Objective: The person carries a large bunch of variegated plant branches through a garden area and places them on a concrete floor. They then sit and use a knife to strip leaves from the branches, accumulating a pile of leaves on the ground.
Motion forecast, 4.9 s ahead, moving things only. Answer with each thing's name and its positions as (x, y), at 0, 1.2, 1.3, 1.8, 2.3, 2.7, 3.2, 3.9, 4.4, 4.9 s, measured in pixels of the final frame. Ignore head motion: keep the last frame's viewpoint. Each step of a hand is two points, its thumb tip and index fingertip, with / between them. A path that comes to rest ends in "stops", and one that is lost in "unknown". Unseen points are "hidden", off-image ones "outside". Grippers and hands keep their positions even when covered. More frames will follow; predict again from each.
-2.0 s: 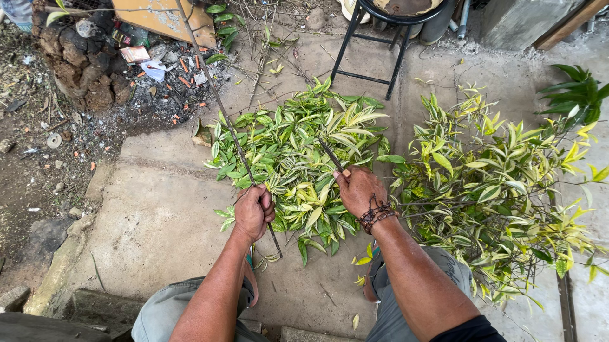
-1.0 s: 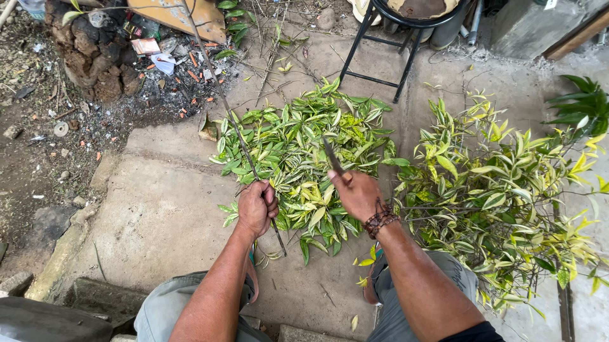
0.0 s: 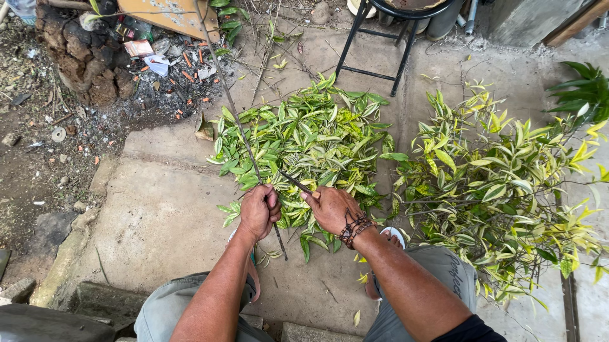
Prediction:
knife-like cutting shears with wooden handle: (301, 186) (315, 165) (312, 170) (286, 207) (327, 160) (311, 174) (308, 170) (306, 173) (303, 177) (311, 169)
long thin branch with variegated leaves: (230, 102) (322, 103) (299, 121) (228, 137) (230, 160) (258, 159) (258, 158) (258, 158) (269, 159) (268, 159)
left hand: (269, 186)/(267, 203) (295, 220)/(294, 214) (282, 200)/(281, 185) (250, 162)/(256, 160) (243, 171)/(251, 177) (265, 182)/(269, 190) (265, 182)/(270, 191) (267, 183)/(273, 189) (274, 187)/(277, 195) (274, 186)/(278, 192)
right hand: (302, 194)/(319, 205) (300, 190)/(306, 188) (300, 196)/(307, 195) (291, 228)/(303, 226) (327, 173)/(338, 188) (316, 184)/(320, 180) (312, 181)/(323, 186) (308, 185)/(326, 201) (304, 188)/(323, 200) (306, 178)/(322, 194)

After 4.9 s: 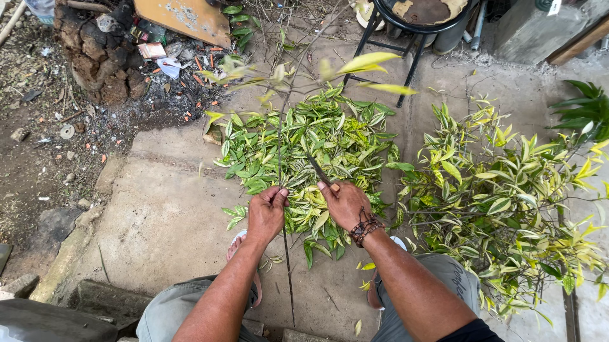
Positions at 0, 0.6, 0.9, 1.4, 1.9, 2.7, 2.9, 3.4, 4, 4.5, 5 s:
knife-like cutting shears with wooden handle: (322, 175) (312, 190) (317, 195) (310, 190) (327, 172) (337, 167) (338, 165) (340, 163) (327, 172) stops
long thin branch with variegated leaves: (280, 163) (271, 167) (275, 168) (280, 170) (288, 171) (298, 177) (302, 177) (305, 178) (305, 177) (309, 180) (304, 179)
left hand: (285, 191)/(288, 196) (279, 184)/(276, 189) (285, 186)/(281, 198) (288, 189)/(284, 199) (294, 196)/(287, 206) (306, 206)/(297, 218) (308, 207)/(300, 218) stops
right hand: (317, 184)/(332, 200) (322, 200)/(321, 184) (319, 200)/(321, 186) (310, 198)/(320, 204) (326, 182)/(334, 186) (336, 176)/(340, 173) (337, 175)/(340, 174) (337, 173)/(343, 184) (328, 183)/(337, 193) (331, 184)/(338, 180) (325, 180)/(333, 191)

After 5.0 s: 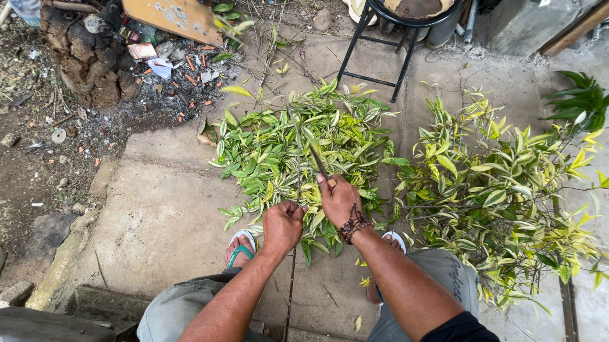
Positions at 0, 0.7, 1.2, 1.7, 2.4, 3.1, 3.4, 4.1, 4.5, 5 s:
knife-like cutting shears with wooden handle: (321, 167) (343, 156) (352, 153) (350, 151) (349, 153) (351, 150) (347, 155) (324, 163) stops
long thin branch with variegated leaves: (299, 177) (303, 177) (312, 181) (313, 180) (319, 183) (324, 185) (322, 183) (305, 160) (279, 149) (282, 145)
left hand: (305, 208)/(297, 217) (306, 211)/(298, 221) (310, 217)/(303, 224) (311, 217)/(303, 224) (315, 222)/(306, 228) (318, 226)/(309, 232) (319, 228)/(309, 233) (324, 217)/(318, 209) (306, 201)/(306, 203) (309, 203)/(308, 205)
right hand: (320, 177)/(328, 187) (340, 165)/(347, 170) (348, 162)/(353, 162) (346, 160)/(352, 172) (347, 164)/(353, 166) (346, 158)/(352, 176) (330, 167)/(328, 170) (316, 183)/(311, 181) (326, 173)/(331, 175) (326, 174)/(331, 169)

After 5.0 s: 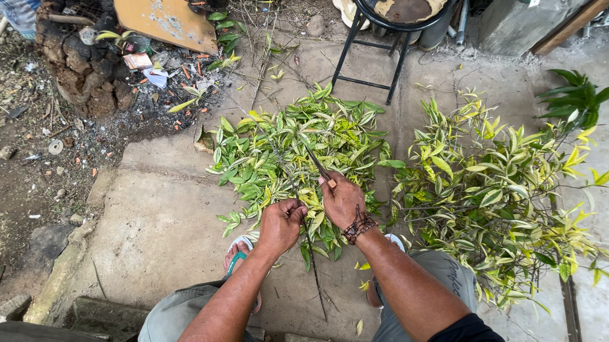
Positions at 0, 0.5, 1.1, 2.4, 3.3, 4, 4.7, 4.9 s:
knife-like cutting shears with wooden handle: (321, 169) (313, 175) (312, 178) (320, 168) (329, 164) stops
long thin branch with variegated leaves: (276, 152) (282, 152) (284, 151) (287, 153) (291, 149) (293, 154) (311, 147) (312, 147)
left hand: (305, 208)/(304, 211) (308, 210)/(307, 213) (309, 211)/(309, 213) (300, 212)/(305, 214) (303, 212)/(308, 213) (305, 205)/(306, 209) (321, 208)/(321, 213) (321, 207)/(319, 214)
right hand: (321, 179)/(325, 174) (313, 183)/(319, 178) (310, 184)/(319, 187) (314, 179)/(321, 191) (322, 171)/(331, 190) (322, 174)/(328, 171) (326, 171)/(333, 169) (325, 172)/(331, 174)

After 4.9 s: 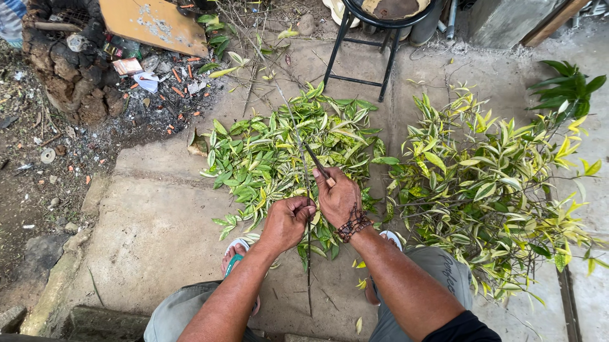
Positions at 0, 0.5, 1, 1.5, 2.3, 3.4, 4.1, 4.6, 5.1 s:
knife-like cutting shears with wooden handle: (320, 167) (323, 166) (299, 183) (310, 174) (346, 161) (362, 150) (319, 163) (333, 161) (327, 178)
long thin branch with variegated leaves: (302, 147) (298, 160) (289, 175) (302, 178) (314, 170) (320, 150) (304, 176) (295, 187) (292, 195)
left hand: (313, 208)/(311, 214) (304, 200)/(300, 198) (291, 202)/(289, 202) (300, 206)/(299, 207) (304, 213)/(305, 212) (255, 209)/(261, 208) (294, 195)/(298, 190) (296, 189)/(293, 206) (293, 193)/(293, 207)
right hand: (315, 172)/(322, 173) (317, 172)/(324, 179) (298, 194)/(313, 213) (306, 186)/(315, 204) (332, 174)/(333, 186) (343, 161)/(341, 165) (304, 183)/(309, 189) (336, 171)/(342, 170) (338, 191)/(340, 171)

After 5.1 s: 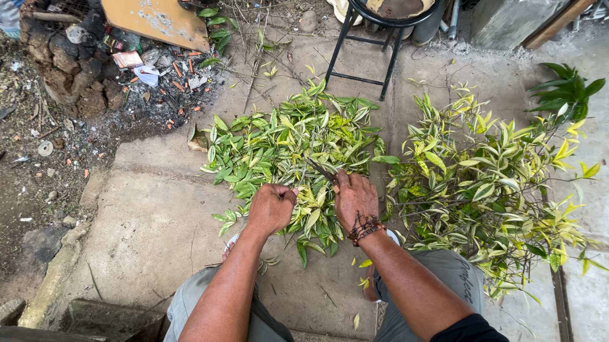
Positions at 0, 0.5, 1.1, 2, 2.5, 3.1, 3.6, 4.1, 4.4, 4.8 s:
knife-like cutting shears with wooden handle: (328, 176) (324, 184) (329, 176) (330, 170) (362, 161) (367, 167) (357, 170) (352, 171) (342, 177) (337, 180)
long thin branch with variegated leaves: (294, 192) (285, 197) (294, 201) (295, 206) (298, 215) (298, 224) (295, 227) (280, 218) stops
left hand: (296, 191)/(294, 204) (289, 201)/(286, 207) (289, 205)/(293, 204) (288, 211)/(294, 213) (296, 219)/(296, 223) (291, 230)/(297, 233) (289, 233)/(294, 236) (278, 222)/(281, 226) (277, 220)/(281, 222) (276, 220)/(280, 221)
right hand: (340, 189)/(342, 169) (329, 191)/(336, 193) (325, 187)/(327, 198) (326, 180)/(326, 195) (361, 171)/(366, 183) (368, 177)/(371, 188) (356, 179)/(359, 189) (351, 181)/(356, 192) (343, 188)/(349, 196) (338, 190)/(346, 201)

